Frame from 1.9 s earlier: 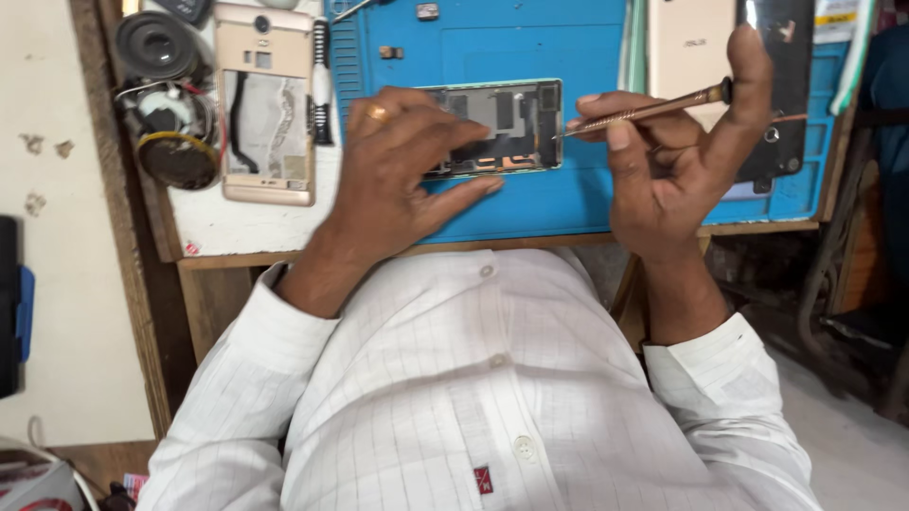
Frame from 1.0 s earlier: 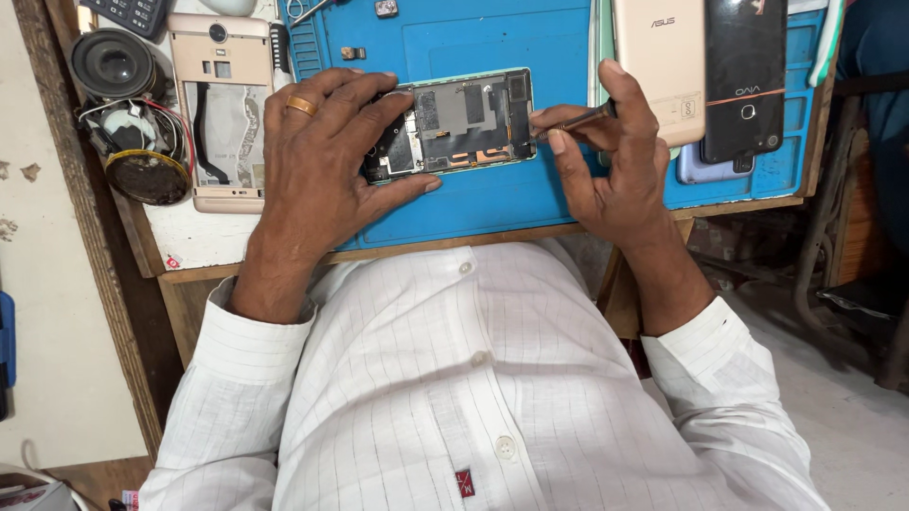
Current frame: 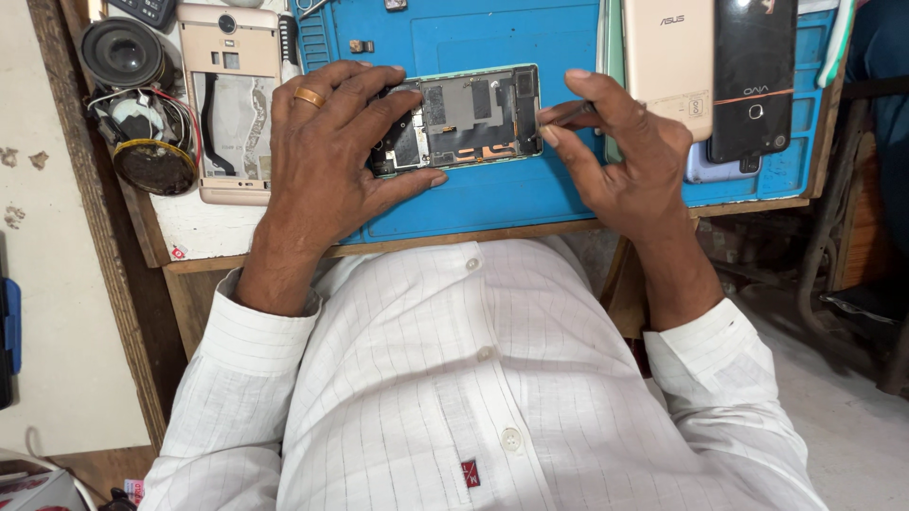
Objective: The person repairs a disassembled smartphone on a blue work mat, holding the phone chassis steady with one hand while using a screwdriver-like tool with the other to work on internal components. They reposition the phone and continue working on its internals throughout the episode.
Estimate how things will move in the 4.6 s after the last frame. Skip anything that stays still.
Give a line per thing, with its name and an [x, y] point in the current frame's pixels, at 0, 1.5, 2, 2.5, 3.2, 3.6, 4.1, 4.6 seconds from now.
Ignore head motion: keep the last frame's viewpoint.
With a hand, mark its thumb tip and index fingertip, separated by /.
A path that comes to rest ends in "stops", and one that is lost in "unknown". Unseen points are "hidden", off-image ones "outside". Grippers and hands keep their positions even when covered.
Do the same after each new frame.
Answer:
copper precision screwdriver: [568, 118] [583, 95] [584, 107] [589, 105] [612, 89] [594, 94] [620, 10] [570, 6]
left hand: [441, 188]/[413, 104] [458, 175]/[433, 83] [465, 162]/[439, 74] [467, 167]/[444, 77] [470, 161]/[447, 71] [468, 162]/[442, 71] [475, 158]/[452, 64] [479, 153]/[456, 60]
right hand: [550, 124]/[576, 70] [550, 115]/[596, 50] [563, 120]/[596, 64] [562, 103]/[596, 59] [584, 104]/[628, 39] [567, 98]/[605, 44] [590, 30]/outside [560, 19]/outside

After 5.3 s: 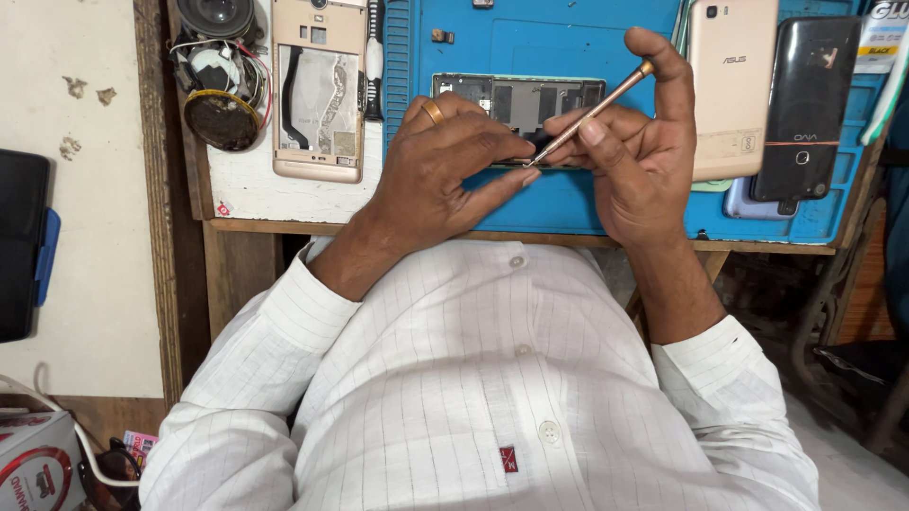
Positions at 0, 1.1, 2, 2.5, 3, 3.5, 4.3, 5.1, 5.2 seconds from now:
copper precision screwdriver: [591, 115] [593, 148] [573, 150] [686, 99] [653, 114] [633, 119] [503, 199] [588, 148] [590, 148]
left hand: [536, 181]/[527, 153] [525, 173]/[513, 161] [518, 165]/[510, 154] [516, 165]/[509, 146] [522, 172]/[515, 161] [523, 167]/[515, 159] [471, 126]/[474, 109] [531, 195]/[521, 173] [529, 190]/[519, 175]
right hand: [593, 123]/[641, 44] [576, 156]/[645, 107] [553, 150]/[617, 106] [658, 104]/[769, 54] [632, 122]/[723, 67] [616, 130]/[696, 73] [491, 212]/[505, 176] [584, 153]/[642, 107] [584, 154]/[642, 105]

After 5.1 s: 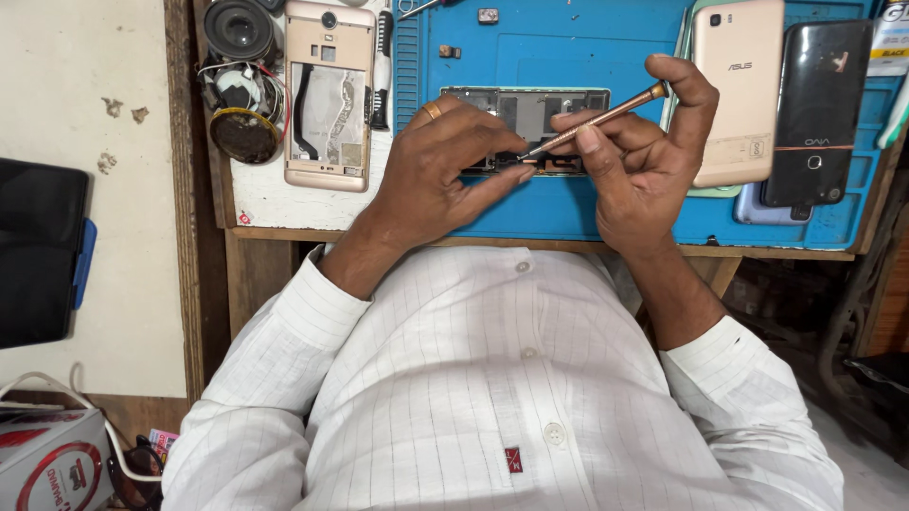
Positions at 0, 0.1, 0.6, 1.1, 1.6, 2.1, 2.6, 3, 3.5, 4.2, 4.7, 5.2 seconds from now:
copper precision screwdriver: [594, 122] [596, 121] [596, 136] [585, 153] [584, 156] [569, 163] [582, 154] [675, 121] [523, 202] [617, 129] [604, 127] [608, 162]
left hand: [530, 176]/[518, 151] [528, 171]/[517, 155] [523, 167]/[512, 161] [521, 169]/[510, 163] [521, 170]/[510, 164] [518, 171]/[507, 165] [529, 181]/[516, 165] [520, 172]/[507, 164] [504, 133]/[492, 115] [531, 184]/[535, 159] [542, 188]/[531, 174] [531, 175]/[520, 174]
right hand: [590, 128]/[654, 71] [590, 129]/[654, 68] [580, 145]/[646, 103] [569, 159]/[631, 126] [568, 163]/[628, 131] [553, 166]/[609, 130] [552, 166]/[627, 110] [638, 131]/[735, 78] [514, 214]/[531, 160] [608, 141]/[672, 67] [592, 136]/[654, 66] [588, 167]/[664, 133]

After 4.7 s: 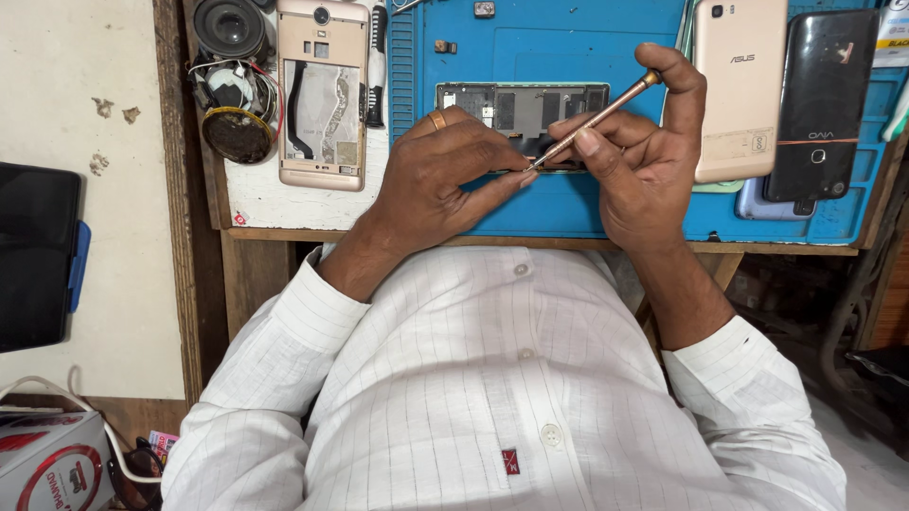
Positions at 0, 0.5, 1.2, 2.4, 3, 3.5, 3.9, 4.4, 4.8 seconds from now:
copper precision screwdriver: [595, 121] [598, 156] [586, 160] [623, 142] [652, 112] [641, 113] [629, 118] [621, 106] [627, 104]
left hand: [533, 183]/[522, 169] [522, 170]/[510, 169] [518, 170]/[507, 169] [523, 174]/[509, 168] [515, 159]/[507, 148] stops
right hand: [583, 130]/[645, 58] [579, 162]/[653, 126] [568, 168]/[638, 133] [589, 153]/[682, 100] [627, 118]/[703, 62] [617, 123]/[684, 73] [606, 124]/[661, 78] [600, 118]/[643, 68] [596, 122]/[646, 66]

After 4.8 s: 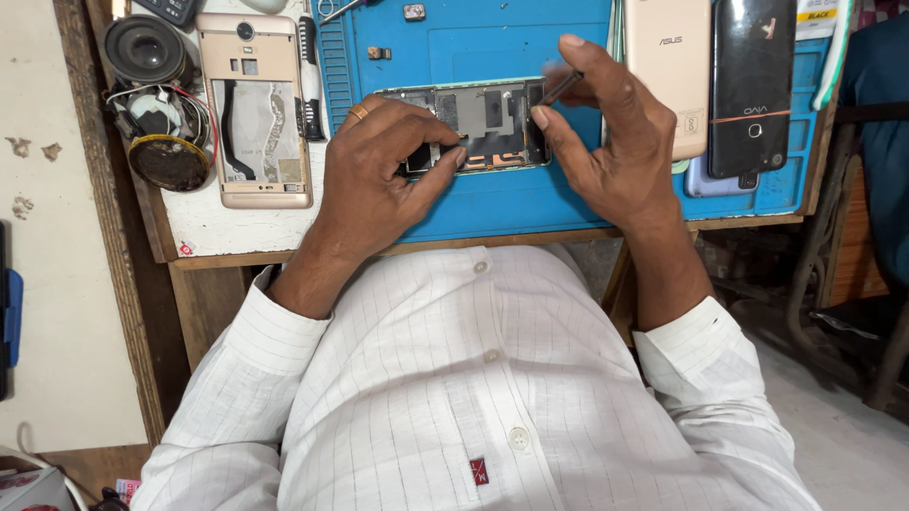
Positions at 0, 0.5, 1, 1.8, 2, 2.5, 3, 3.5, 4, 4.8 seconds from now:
copper precision screwdriver: [560, 88] [552, 87] [562, 82] [571, 88] [575, 83] [573, 98] [585, 88] [595, 85] [596, 87] [606, 92]
left hand: [461, 154]/[451, 147] [464, 152]/[451, 147] [463, 151]/[452, 146] [468, 145]/[460, 137] [472, 145]/[464, 137] [479, 139]/[471, 117] [481, 140]/[473, 118] [484, 137]/[476, 114] [461, 112]/[458, 71] [461, 109]/[455, 63]
right hand: [534, 109]/[570, 48] [523, 103]/[557, 43] [533, 98]/[569, 39] [552, 102]/[584, 40] [543, 93]/[585, 27] [564, 113]/[582, 50] [560, 100]/[603, 42] [567, 99]/[619, 36] [568, 92]/[615, 35] [577, 95]/[627, 42]

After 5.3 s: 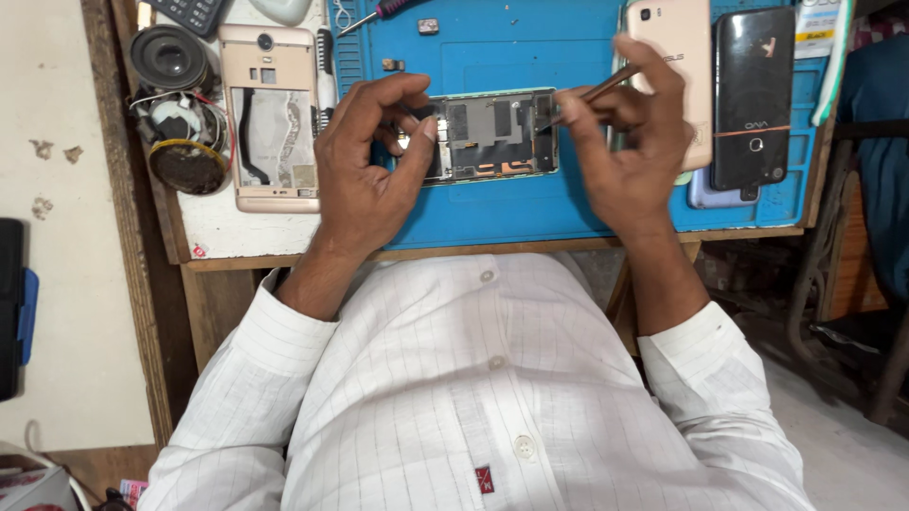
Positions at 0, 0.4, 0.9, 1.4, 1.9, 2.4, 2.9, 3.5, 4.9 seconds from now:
copper precision screwdriver: [596, 92] [523, 61] [550, 69] [527, 70] [534, 86] [531, 95] [516, 117] [634, 63] [543, 96]
left hand: [430, 124]/[422, 81] [435, 121]/[428, 79] [455, 134]/[449, 111] [449, 130]/[446, 101] [472, 151]/[460, 121] [470, 149]/[460, 141] [461, 150]/[454, 147] [465, 153]/[453, 143] [479, 162]/[475, 137]
right hand: [571, 96]/[626, 40] [502, 68]/[538, 30] [532, 72]/[579, 27] [509, 73]/[537, 41] [527, 81]/[570, 28] [522, 94]/[566, 46] [495, 122]/[532, 67] [599, 78]/[696, 14] [536, 102]/[586, 30]

